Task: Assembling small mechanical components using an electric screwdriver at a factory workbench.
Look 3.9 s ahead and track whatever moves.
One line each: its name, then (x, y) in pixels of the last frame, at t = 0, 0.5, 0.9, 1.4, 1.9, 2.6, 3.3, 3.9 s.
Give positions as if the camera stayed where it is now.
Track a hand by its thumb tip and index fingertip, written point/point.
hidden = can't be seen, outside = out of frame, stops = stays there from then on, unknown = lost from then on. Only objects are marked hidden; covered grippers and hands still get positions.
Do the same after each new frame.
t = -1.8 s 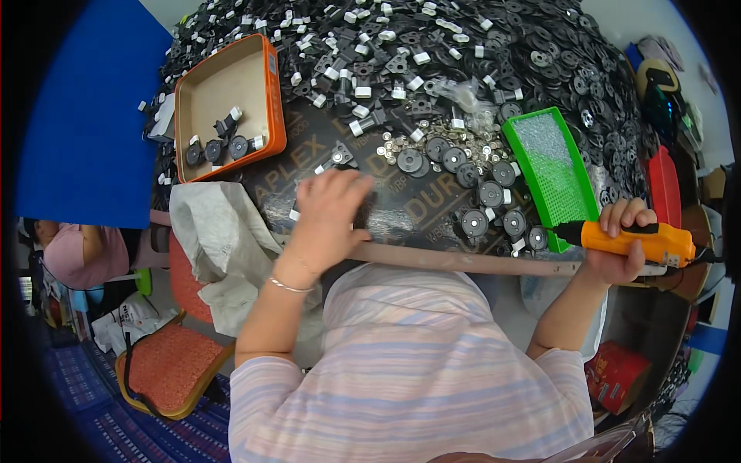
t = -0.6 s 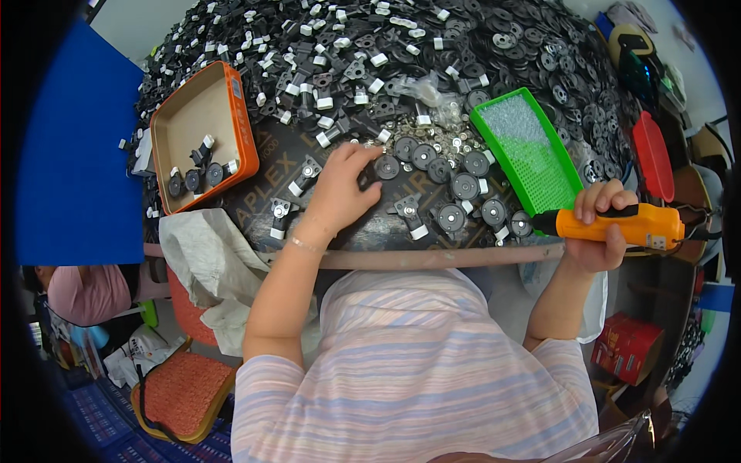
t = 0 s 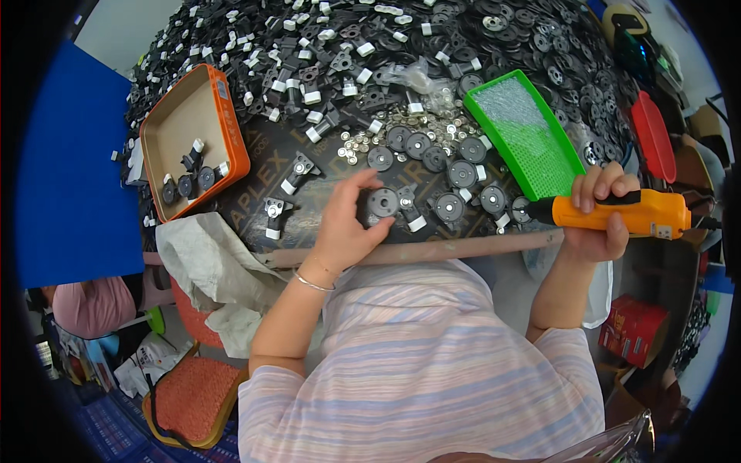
orange electric screwdriver: (618, 213) (626, 211) (616, 167) (609, 147) (608, 148) (616, 173) (521, 181) (612, 151)
dark grey plastic disc: (383, 203) (407, 200) (403, 202) (418, 210) stops
black bracket with white tip: (409, 208) (415, 217) (406, 221) (417, 230) stops
left hand: (387, 220)/(374, 173) (408, 218)/(404, 172) (405, 222)/(396, 187) (418, 230)/(414, 195) (421, 230)/(414, 195) (423, 228)/(418, 193) (427, 227)/(424, 192) (422, 228)/(416, 193)
right hand: (616, 225)/(617, 187) (624, 224)/(627, 187) (589, 148)/(607, 141) (579, 129)/(597, 121) (581, 129)/(599, 122) (605, 171)/(612, 146) (448, 203)/(461, 174) (585, 135)/(601, 125)

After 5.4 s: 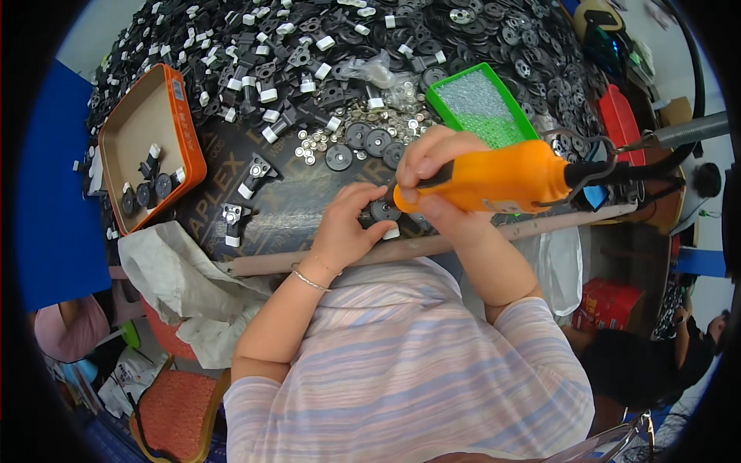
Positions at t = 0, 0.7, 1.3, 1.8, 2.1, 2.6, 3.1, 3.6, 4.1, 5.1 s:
orange electric screwdriver: (486, 181) (481, 180) (459, 187) (591, 144) (584, 140) (583, 142) (598, 156) (498, 206) (481, 207) (579, 187)
dark grey plastic disc: (384, 208) (385, 208) (381, 208) (381, 207) (379, 207) (379, 208) (379, 207) (387, 205) (386, 205) (380, 191)
black bracket with white tip: (389, 228) (390, 229) (389, 230) (386, 227) (385, 228) (385, 227) (385, 227) (392, 226) (390, 227) (392, 207)
black bracket with white tip: (255, 175) (255, 175) (255, 175) (255, 175) (255, 175) (255, 175) (255, 175) (255, 175) (255, 175) (307, 192)
left hand: (389, 227)/(385, 190) (390, 226)/(385, 189) (388, 227)/(382, 201) (386, 226)/(377, 191) (385, 226)/(376, 191) (385, 226)/(376, 191) (385, 226)/(376, 191) (391, 226)/(386, 188) (389, 225)/(384, 189) (308, 202)/(287, 154)
right hand: (412, 207)/(421, 169) (404, 205)/(412, 171) (379, 224)/(380, 197) (566, 125)/(582, 117) (555, 121)/(573, 115) (556, 123)/(573, 117) (579, 139)/(592, 127) (420, 235)/(432, 199) (406, 241)/(409, 206) (570, 212)/(564, 170)

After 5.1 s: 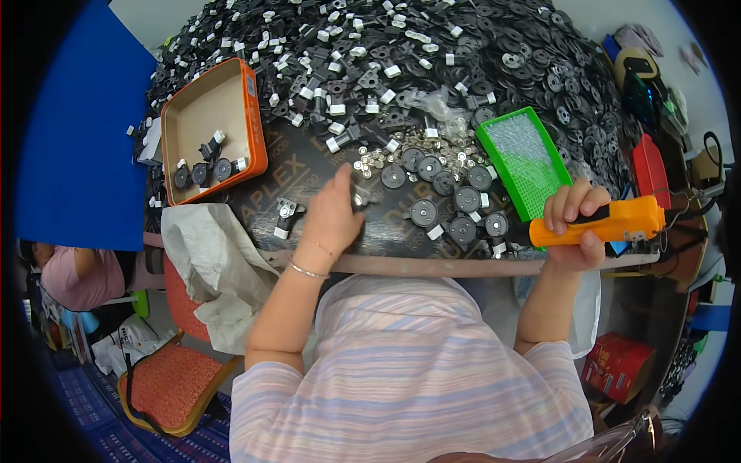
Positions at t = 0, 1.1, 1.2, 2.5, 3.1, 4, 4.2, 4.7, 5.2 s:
orange electric screwdriver: (597, 222) (592, 221) (590, 220) (587, 234) (592, 235) (626, 211) (612, 185) (603, 176) (620, 192)
dark grey plastic disc: (393, 176) (359, 201) (359, 210) (360, 223) (394, 227) (393, 230) (395, 232) (408, 232) (422, 232)
black bracket with white tip: (358, 204) (393, 235) (393, 235) (393, 235) (390, 245) (384, 251) (389, 254) (401, 254) (419, 254)
left hand: (357, 213)/(345, 166) (359, 206)/(352, 189) (357, 220)/(349, 197) (362, 242)/(366, 208) (393, 245)/(401, 213) (391, 251)/(397, 216) (397, 254)/(393, 219) (410, 252)/(401, 219) (428, 253)/(417, 220)
right hand: (588, 243)/(586, 207) (579, 243)/(577, 206) (575, 242)/(574, 205) (575, 258)/(578, 219) (578, 257)/(581, 222) (614, 206)/(626, 184) (590, 167)/(605, 158) (582, 159)/(593, 152) (602, 178)/(613, 164)

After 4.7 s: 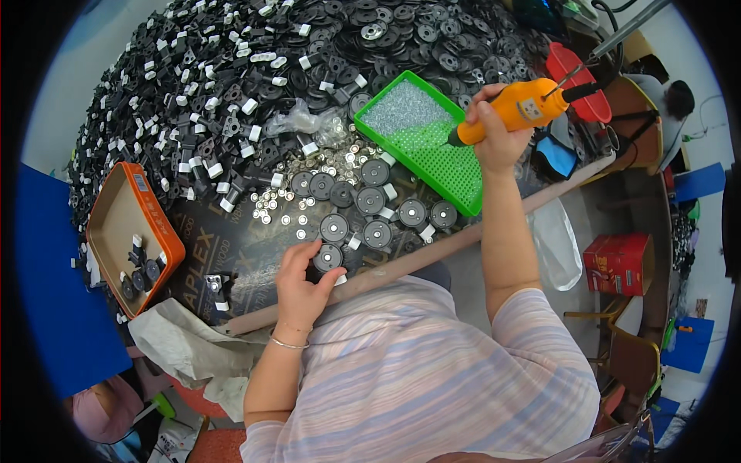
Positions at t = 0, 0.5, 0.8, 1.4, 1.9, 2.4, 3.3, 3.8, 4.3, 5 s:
orange electric screwdriver: (512, 112) (534, 128) (441, 206) (398, 221) (508, 114) (501, 110) (444, 208) (382, 220) (507, 122) (509, 111)
dark grey plastic disc: (328, 257) (341, 252) stops
black bracket with white tip: (337, 275) (353, 268) stops
left hand: (342, 272)/(319, 245) (358, 266)/(334, 239) (362, 263)/(338, 237) (361, 261)/(339, 236) (359, 263)/(336, 236) (359, 263)/(334, 235) (361, 261)/(339, 235) (360, 261)/(340, 237) (360, 262)/(337, 235) (358, 262)/(334, 235)
right hand: (479, 105)/(490, 90) (503, 121)/(513, 98) (381, 244)/(381, 198) (332, 258)/(328, 237) (471, 107)/(487, 89) (466, 104)/(480, 89) (395, 240)/(393, 194) (320, 258)/(314, 239) (472, 125)/(482, 98) (475, 103)/(490, 90)

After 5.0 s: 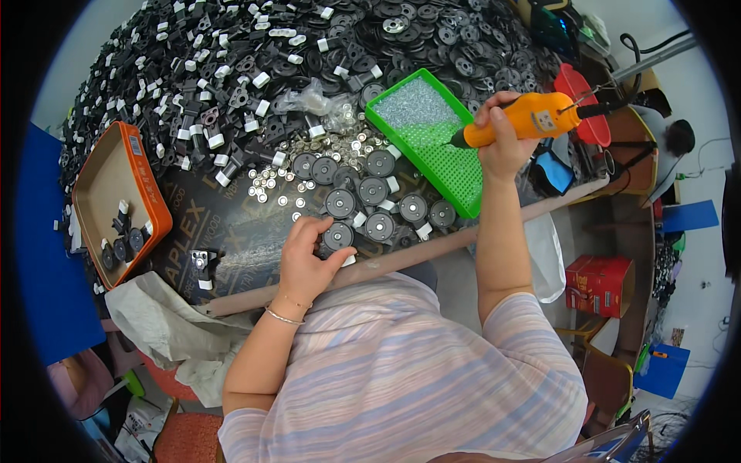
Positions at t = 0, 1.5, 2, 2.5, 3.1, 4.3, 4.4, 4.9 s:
orange electric screwdriver: (521, 120) (412, 237) (537, 197) (533, 201) (548, 210) (515, 122) (516, 123) (533, 128)
dark grey plastic disc: (338, 236) (340, 235) (340, 201) stops
dark grey plastic disc: (304, 166) (304, 166) (304, 166) (304, 166) (327, 171) (247, 253) (247, 254) (265, 249)
black bracket with white tip: (346, 256) (348, 255) (355, 216) stops
black bracket with white tip: (203, 267) (203, 267) (204, 263) (285, 246) (290, 250) stops
left hand: (351, 252)/(329, 222) (351, 252)/(334, 222) (228, 266)/(188, 244) (301, 266)/(270, 237) (314, 183)/(338, 160) (257, 266)/(233, 238) (254, 273)/(234, 235) (274, 265)/(259, 236)
right hand: (490, 108)/(505, 98) (350, 279)/(354, 248) (543, 214)/(535, 177) (532, 221)/(523, 184) (537, 226)/(536, 185) (482, 110)/(495, 97) (482, 110)/(495, 98) (510, 114)/(522, 99)

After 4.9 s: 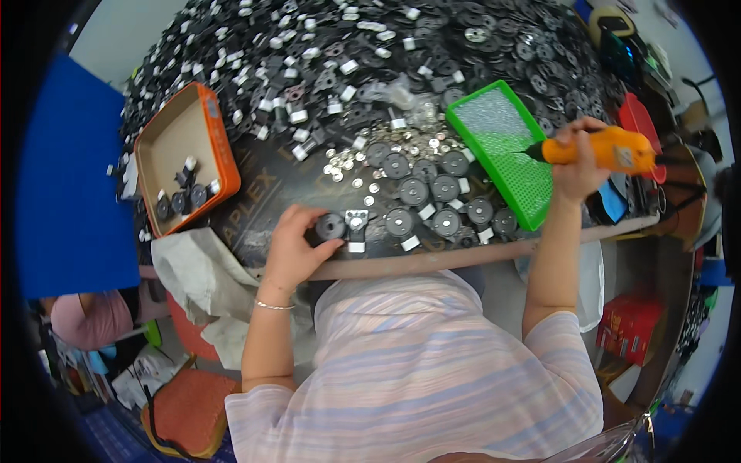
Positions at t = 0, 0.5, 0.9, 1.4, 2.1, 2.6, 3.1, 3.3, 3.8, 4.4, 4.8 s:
orange electric screwdriver: (595, 150) (555, 196) (483, 198) (432, 182) (457, 178) (590, 146) (582, 137) (580, 134) (505, 188) (411, 188) (474, 183)
dark grey plastic disc: (330, 227) (351, 221) (354, 223) (358, 222) (364, 220) (362, 221) (363, 220) (363, 221) (367, 218) (360, 224) (367, 220)
black bracket with white tip: (357, 229) (356, 242) (355, 242) (361, 242) (370, 240) (366, 241) (368, 240) stops
left hand: (335, 244)/(326, 214) (361, 237)/(349, 208) (365, 238)/(350, 207) (372, 237)/(358, 207) (383, 235)/(363, 208) (374, 235)/(355, 209) (375, 236)/(355, 209) (375, 236)/(354, 209) (382, 233)/(362, 205) (383, 234)/(366, 210) (384, 235)/(367, 208)
right hand: (576, 134)/(587, 122) (531, 202)/(541, 163) (428, 214)/(437, 173) (366, 207)/(373, 175) (392, 218)/(394, 176) (564, 126)/(578, 119) (553, 119)/(569, 113) (554, 118)/(568, 110) (444, 206)/(452, 165) (339, 224)/(339, 201) (414, 216)/(415, 176)

